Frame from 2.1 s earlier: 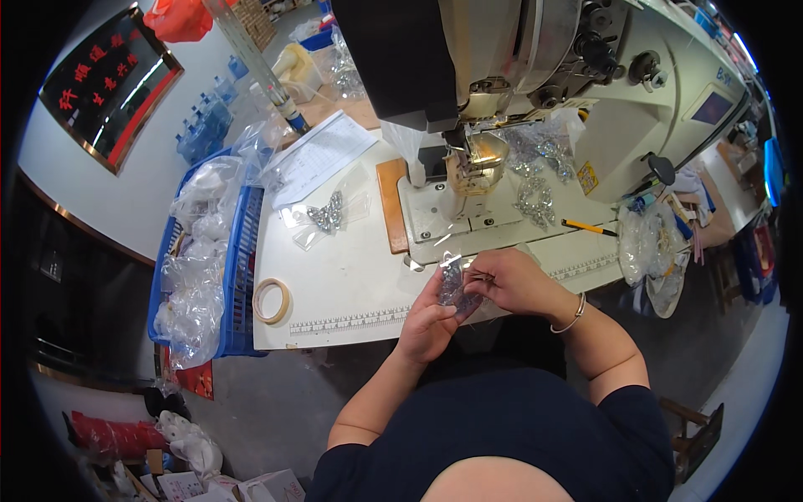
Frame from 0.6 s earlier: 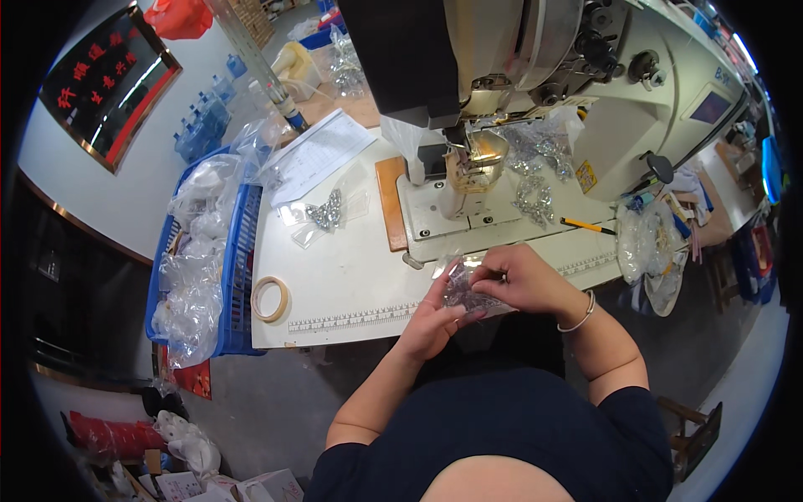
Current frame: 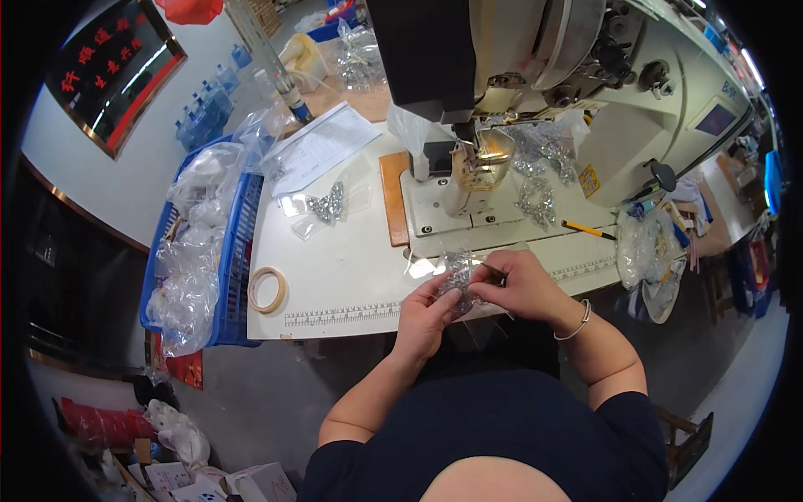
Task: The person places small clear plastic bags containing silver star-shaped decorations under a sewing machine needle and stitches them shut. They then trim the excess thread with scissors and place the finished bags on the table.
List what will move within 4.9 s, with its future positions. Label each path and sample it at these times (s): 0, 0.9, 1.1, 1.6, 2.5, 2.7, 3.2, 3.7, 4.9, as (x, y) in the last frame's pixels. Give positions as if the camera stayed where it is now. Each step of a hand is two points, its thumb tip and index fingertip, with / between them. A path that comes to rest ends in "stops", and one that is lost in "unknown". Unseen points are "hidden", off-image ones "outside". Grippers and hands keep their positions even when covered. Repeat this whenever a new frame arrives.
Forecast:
clear plastic piece with silver butterfly decoration: (457, 284) (459, 285) (458, 284) (455, 286) (457, 288) (438, 276) (435, 264) (442, 271) (410, 260)
small thread snips: (494, 274) (494, 282) (493, 283) (491, 288) (489, 252) (509, 251) (499, 245) (462, 260) (526, 271)
left hand: (455, 292)/(454, 272) (453, 297)/(452, 278) (454, 299)/(450, 280) (461, 302)/(449, 282) (450, 291)/(439, 274) (430, 276)/(415, 263) (427, 266)/(414, 254) (430, 276)/(424, 260) (398, 262)/(387, 253)
right hand: (476, 289)/(479, 284) (476, 289)/(478, 283) (476, 289)/(479, 283) (473, 291)/(480, 285) (469, 271)/(467, 265) (489, 270)/(486, 263) (474, 252)/(482, 232) (447, 278)/(460, 267) (502, 272)/(503, 270)

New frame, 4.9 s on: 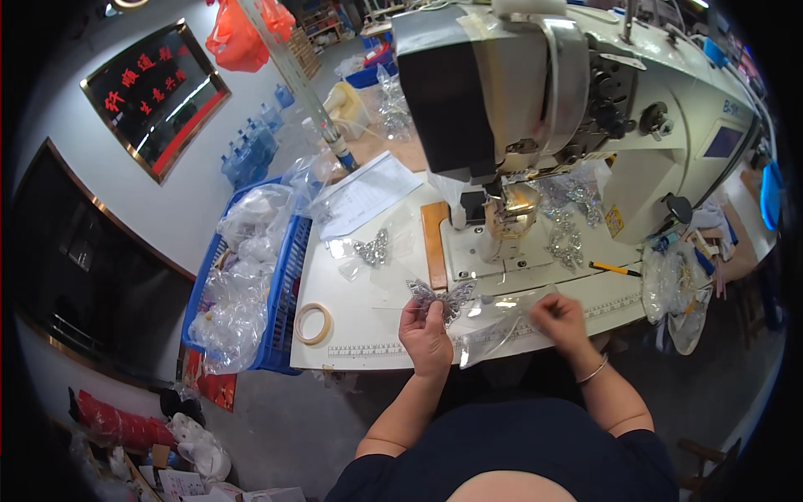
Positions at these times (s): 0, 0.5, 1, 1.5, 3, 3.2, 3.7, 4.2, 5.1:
clear plastic piece with silver butterfly decoration: (447, 301) (482, 310) (470, 299) (484, 317) (500, 324) (500, 323) (505, 326) (514, 291) (492, 222)
small thread snips: (553, 310) (522, 327) (527, 345) (571, 297) (541, 300) (542, 301) (543, 308) (567, 286) (541, 214)
left hand: (436, 303)/(426, 295) (464, 309)/(467, 309) (450, 300)/(456, 293) (473, 312)/(470, 297) (503, 332)/(498, 302) (500, 332)/(497, 304) (502, 335)/(508, 303) (510, 297)/(515, 277) (480, 197)/(489, 180)
right hand: (531, 312)/(532, 310) (511, 336)/(493, 315) (578, 307)/(496, 316) (547, 290)/(545, 283) (511, 311)/(520, 304) (510, 309)/(520, 303) (513, 312)/(525, 304) (533, 275)/(548, 274) (517, 198)/(528, 207)

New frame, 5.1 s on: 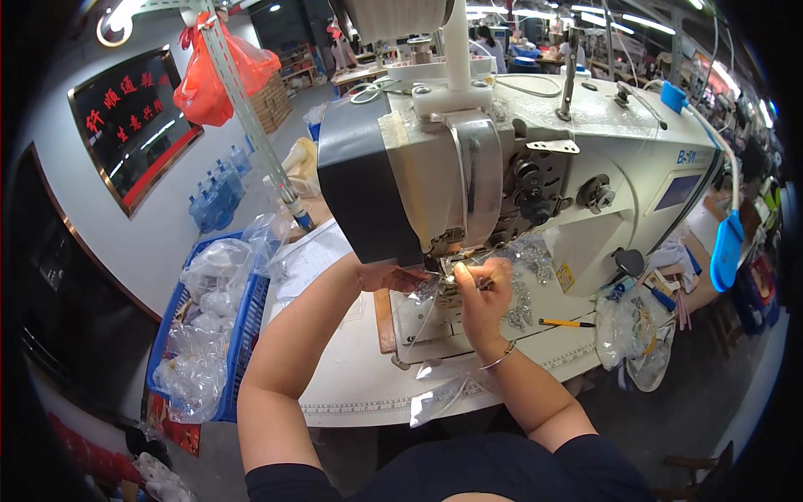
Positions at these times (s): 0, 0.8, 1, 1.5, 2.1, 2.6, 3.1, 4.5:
clear plastic piece with silver butterfly decoration: (437, 291) (435, 288) (435, 289) (440, 289) (425, 376) (429, 396) (436, 398) (431, 372)
small thread snips: (484, 282) (486, 283) (485, 287) (487, 280) (549, 341) hidden hidden (456, 360)
left hand: (425, 267)/(435, 249) (429, 254)/(440, 233) (431, 258)/(442, 234) (429, 277)/(436, 258) (404, 388)/(411, 387) (408, 400)/(413, 405) (417, 399)/(418, 399) (428, 382)/(421, 364)
right hand: (460, 268)/(471, 276) (462, 275)/(470, 276) (461, 276)/(469, 277) (463, 277)/(474, 276) (538, 357)/(540, 332) (462, 396)/(457, 379) (461, 400)/(455, 388) (442, 374)/(441, 370)

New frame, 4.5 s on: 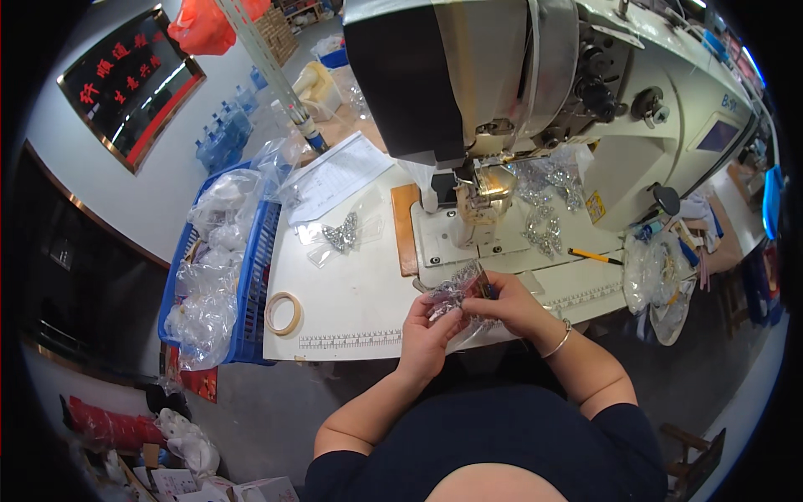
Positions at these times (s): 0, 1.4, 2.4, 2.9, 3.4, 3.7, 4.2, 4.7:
clear plastic piece with silver butterfly decoration: (457, 299) (422, 297) (422, 298) (418, 301) (426, 308) (432, 303) (437, 301) (425, 282)
small thread snips: (484, 286) (485, 288) (489, 291) (479, 282) (481, 292) (472, 290) (466, 281) (492, 286)
left hand: (453, 310)/(446, 289) (391, 309)/(398, 287) (416, 313)/(398, 293) (413, 313)/(394, 293) (414, 313)/(405, 296) (415, 314)/(424, 294) (417, 317)/(420, 287) (414, 293)/(407, 264)
right hand: (468, 301)/(467, 297) (458, 295)/(459, 285) (459, 300)/(463, 290) (452, 289)/(448, 276) (454, 306)/(440, 289) (457, 307)/(442, 285) (438, 291)/(447, 290) (463, 279)/(480, 241)

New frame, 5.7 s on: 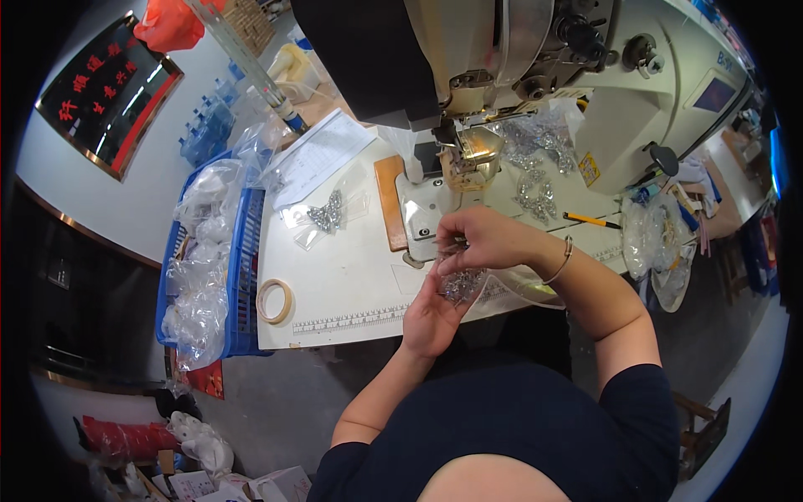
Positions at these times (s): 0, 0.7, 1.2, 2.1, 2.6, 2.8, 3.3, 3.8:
small thread snips: (455, 242) (453, 239) (494, 248) (468, 250) (459, 251) (463, 244) stops
left hand: (428, 273)/(451, 253) (440, 282)/(446, 256) (442, 290)/(433, 263) (451, 292)/(439, 259) (453, 291)/(446, 258) (457, 291)/(449, 257) (424, 274)/(451, 259) (426, 275)/(451, 257)
right hand: (445, 270)/(449, 251) (439, 258)/(446, 242) (486, 275)/(480, 253) (450, 274)/(444, 245) (451, 272)/(443, 243) (450, 270)/(448, 245) (452, 271)/(453, 258) (451, 269)/(455, 254)

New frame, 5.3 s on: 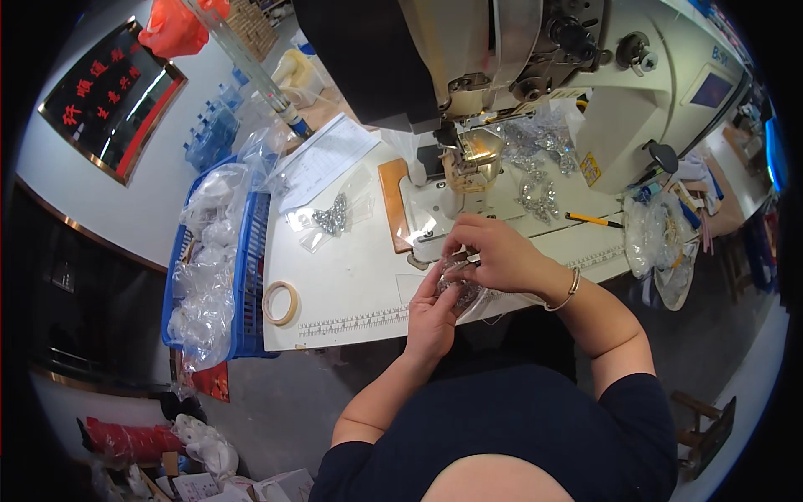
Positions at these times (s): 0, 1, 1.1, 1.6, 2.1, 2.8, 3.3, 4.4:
clear plastic piece with silver butterfly decoration: (460, 286) (461, 284) (461, 284) (457, 282) (445, 274) (467, 301) (457, 302) (485, 203)
small thread snips: (469, 255) (477, 247) (490, 232) (471, 252) (519, 237) (487, 262) (491, 260) (529, 166)
left hand: (453, 286)/(446, 257) (452, 289)/(450, 261) (451, 290)/(448, 262) (452, 288)/(450, 271) (439, 284)/(430, 267) (458, 300)/(456, 270) (445, 295)/(450, 262) (482, 204)/(467, 180)
right hand: (451, 274)/(449, 249) (456, 262)/(454, 241) (467, 251)/(466, 231) (456, 274)/(455, 264) (489, 249)/(495, 246) (467, 296)/(440, 273) (463, 285)/(467, 271) (500, 180)/(511, 180)

